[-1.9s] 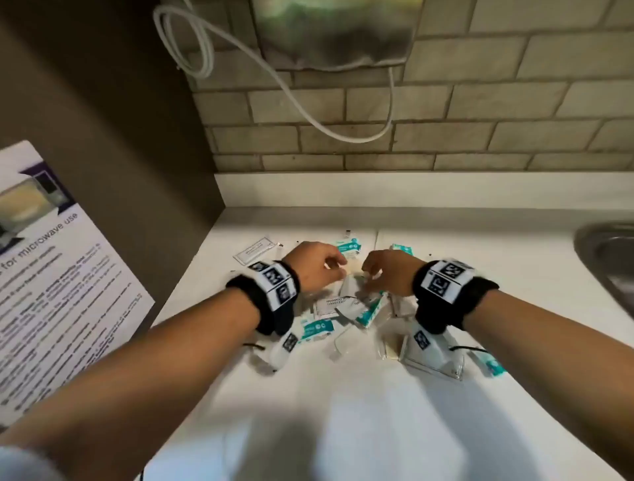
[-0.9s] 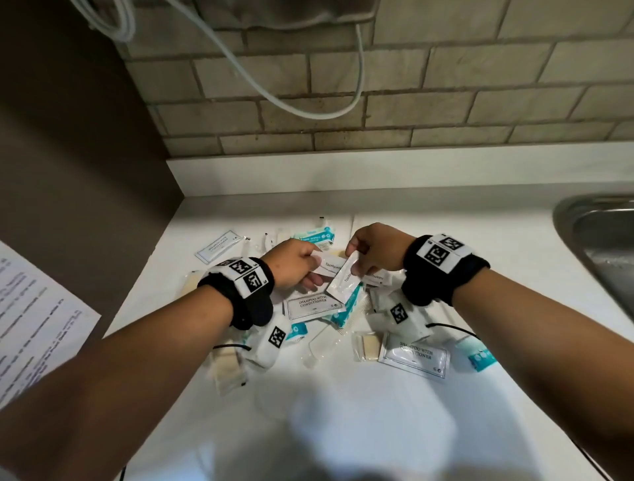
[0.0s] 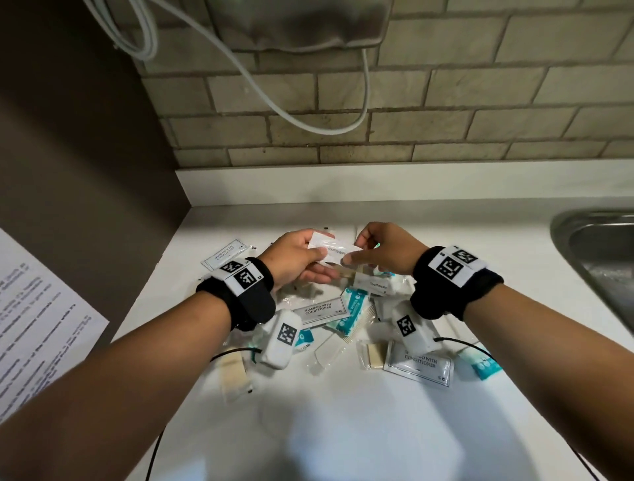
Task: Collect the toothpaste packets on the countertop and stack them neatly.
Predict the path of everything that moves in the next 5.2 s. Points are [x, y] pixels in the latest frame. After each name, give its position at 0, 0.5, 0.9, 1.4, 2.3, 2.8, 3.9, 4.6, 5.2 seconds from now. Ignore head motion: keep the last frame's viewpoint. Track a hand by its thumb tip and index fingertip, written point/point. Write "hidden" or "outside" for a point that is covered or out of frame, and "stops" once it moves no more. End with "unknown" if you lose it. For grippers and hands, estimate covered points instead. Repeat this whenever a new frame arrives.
white toothpaste packets: [332, 249] [312, 238] [288, 221] [233, 228] [196, 247] [201, 257] [167, 288] [267, 307] [388, 363]
left hand: [325, 251]/[333, 243] [298, 240]/[307, 231] [271, 222]/[282, 215] [218, 231]/[228, 222] [177, 251]/[191, 241] [181, 261]/[193, 249] [146, 299]/[171, 273] [282, 309]/[286, 293] [383, 362]/[391, 351]
right hand: [344, 259]/[358, 250] [358, 276]/[363, 277] [364, 279]/[361, 267] [285, 263]/[276, 247] [293, 277]/[288, 259] [277, 292]/[279, 272] [190, 353]/[183, 329] [268, 341]/[287, 291] [390, 389]/[398, 362]

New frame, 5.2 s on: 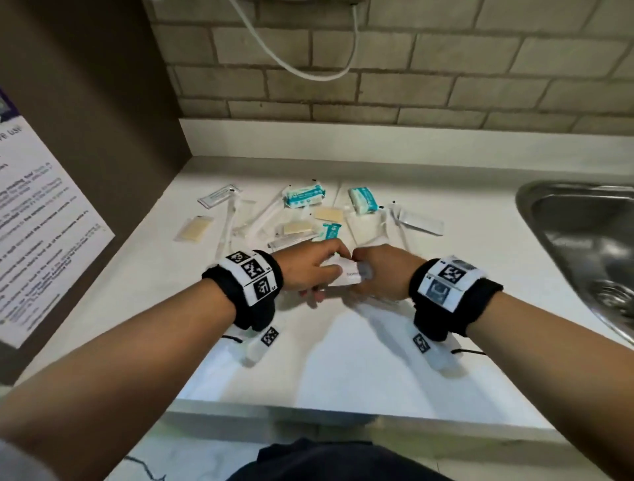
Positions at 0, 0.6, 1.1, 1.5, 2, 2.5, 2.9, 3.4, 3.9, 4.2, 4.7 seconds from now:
white toothpaste packets: [346, 272] [341, 301] [344, 299] [343, 301] [385, 234] [378, 202] [366, 183] [368, 183] [374, 184] [380, 180] [436, 190]
white shampoo and conditioner sachet: [375, 286] [375, 286] [375, 286] [375, 286] [375, 286] [372, 284] [344, 284] [292, 307] stops
teal wet wipe packet: hidden [442, 278] [442, 278] [442, 278] [442, 278] [442, 278] [442, 278] [402, 258] [354, 259] [357, 256] [355, 262]
left hand: [340, 268]/[349, 263] [333, 304]/[337, 292] [327, 293]/[339, 278] [328, 300]/[338, 293] [363, 227]/[380, 219] [355, 201]/[371, 196] [346, 186]/[362, 179] [347, 185]/[364, 178] [351, 183]/[366, 179] [357, 179]/[371, 175] [413, 192]/[421, 189]
right hand: [345, 292]/[355, 274] [351, 304]/[347, 294] [354, 309]/[350, 300] [356, 311]/[351, 307] [387, 253]/[393, 232] [387, 285]/[427, 219] [361, 279]/[377, 239] [396, 284]/[395, 242] [346, 277]/[359, 263] [355, 262]/[363, 240] [437, 215]/[432, 190]

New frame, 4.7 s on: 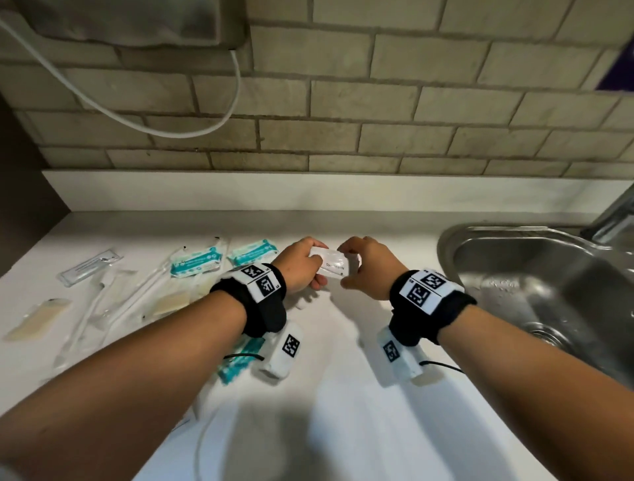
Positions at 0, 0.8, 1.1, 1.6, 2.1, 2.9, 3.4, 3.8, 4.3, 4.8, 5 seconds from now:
white toothpaste packets: [331, 263] [348, 263] [347, 265] stops
white shampoo sachets: hidden hidden hidden hidden [301, 288] [275, 290] [215, 320] [172, 325] [137, 333] [131, 337] [120, 341]
toothbrush in clear wrapper: hidden hidden hidden hidden hidden [227, 286] [176, 269] hidden hidden hidden hidden
left hand: [316, 257]/[327, 251] [351, 272]/[339, 258] [341, 277]/[342, 262] [341, 279]/[340, 260] [316, 256]/[318, 234] [224, 302]/[221, 288] [174, 274]/[179, 262] [172, 303]/[184, 296] [140, 402]/[141, 384] [90, 334]/[118, 329] [92, 328]/[122, 318]
right hand: [344, 283]/[340, 251] [353, 278]/[348, 259] [357, 280]/[352, 262] [359, 279]/[353, 266] [339, 264]/[337, 245] [281, 311]/[293, 287] [234, 321]/[236, 315] [189, 318]/[190, 315] [166, 357]/[153, 322] [155, 361]/[150, 306] [150, 360]/[140, 313]

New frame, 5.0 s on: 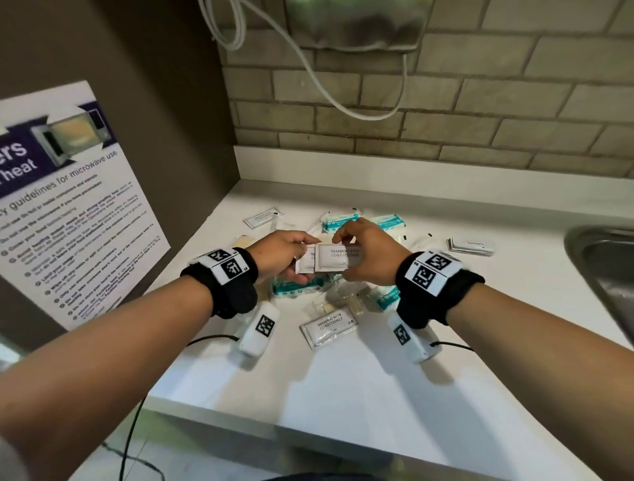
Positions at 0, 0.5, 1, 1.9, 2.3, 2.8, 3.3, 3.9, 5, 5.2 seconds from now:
white shampoo sachets: [325, 258] [301, 237] [242, 212] [258, 183] [251, 183] [246, 186] [244, 183] [241, 178] [232, 166] [252, 165]
white shampoo and conditioner sachet: [328, 327] [326, 329] [282, 284] hidden hidden hidden hidden hidden hidden hidden
left hand: [304, 247]/[319, 245] [285, 228]/[296, 221] [222, 209]/[240, 197] [248, 177]/[253, 167] [240, 174]/[245, 168] [236, 178]/[241, 172] [234, 175]/[240, 168] [229, 169]/[235, 163] [219, 160]/[223, 153] [237, 157]/[242, 150]
right hand: [343, 275]/[336, 242] [328, 319]/[320, 287] [291, 292]/[284, 280] [293, 208]/[296, 200] [311, 257]/[299, 249] [297, 245]/[289, 252] [300, 250]/[299, 249] [282, 249]/[288, 235] [257, 206]/[258, 190] [275, 216]/[279, 194]

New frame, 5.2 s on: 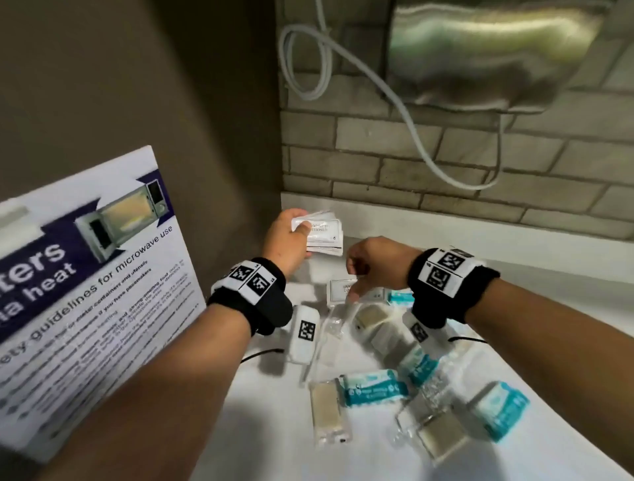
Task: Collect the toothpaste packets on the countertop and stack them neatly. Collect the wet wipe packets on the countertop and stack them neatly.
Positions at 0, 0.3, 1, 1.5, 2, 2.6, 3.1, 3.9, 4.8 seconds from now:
white shampoo sachets: [321, 233] [426, 315] outside outside outside outside outside outside [619, 390]
left hand: [304, 222]/[309, 213] [411, 274]/[420, 276] outside outside/[618, 480] outside/[617, 463] outside/[607, 456] [609, 430]/[589, 402] [585, 371]/[573, 376] [501, 315]/[497, 305]
right hand: [350, 300]/[358, 275] [429, 336]/[446, 312] outside outside outside outside outside outside [579, 360]/[575, 344]

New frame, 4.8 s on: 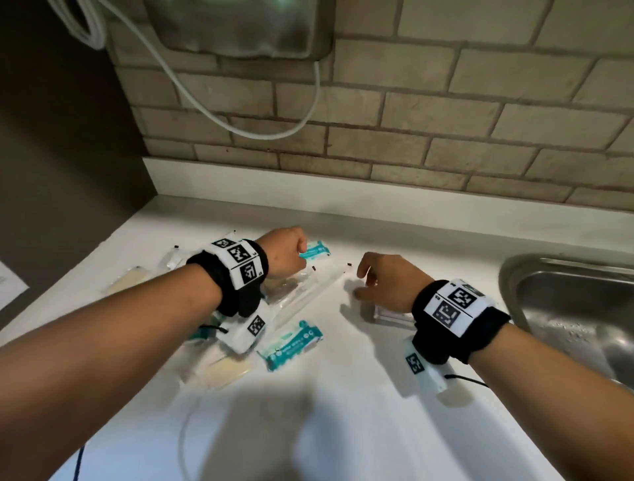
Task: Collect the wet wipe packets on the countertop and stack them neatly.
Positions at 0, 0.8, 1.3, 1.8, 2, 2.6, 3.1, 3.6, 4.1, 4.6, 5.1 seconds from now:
teal wet wipe packet: hidden [251, 241] [249, 283] [148, 244] [104, 235] [113, 253] [144, 266] [124, 274] [131, 256] [128, 266] [131, 269]
teal wet wipe packet: [315, 251] [296, 248] [301, 329] [201, 313] [176, 320] [184, 234] [174, 221] [135, 238] [151, 216] [161, 226] [159, 211]
teal wet wipe packet: [240, 305] [240, 305] [240, 307] [146, 267] [103, 262] [113, 268] [122, 290] [117, 289] [111, 289] [112, 296] [112, 302]
teal wet wipe packet: [174, 335] [174, 335] [174, 335] [174, 335] [156, 332] [164, 238] [159, 228] [120, 245] [136, 230] [143, 241] [154, 249]
teal wet wipe packet: [292, 345] [292, 345] [280, 351] [173, 325] [157, 326] [165, 234] [159, 222] [123, 240] hidden hidden hidden
left hand: [302, 258]/[304, 250] [251, 259]/[249, 236] [240, 317]/[247, 281] [146, 276]/[152, 238] [105, 268]/[107, 231] [112, 273]/[100, 256] [133, 292]/[147, 263] [109, 295]/[131, 265] [126, 270]/[139, 242] [115, 263]/[142, 247] [125, 251]/[139, 235]
right hand: [355, 291]/[361, 279] [294, 253]/[295, 234] [298, 369]/[291, 310] [179, 348]/[193, 304] [147, 361]/[174, 313] [165, 259]/[189, 242] [165, 243]/[181, 229] [130, 260]/[144, 244] [136, 239]/[158, 224] [153, 245]/[161, 227] [145, 220]/[170, 203]

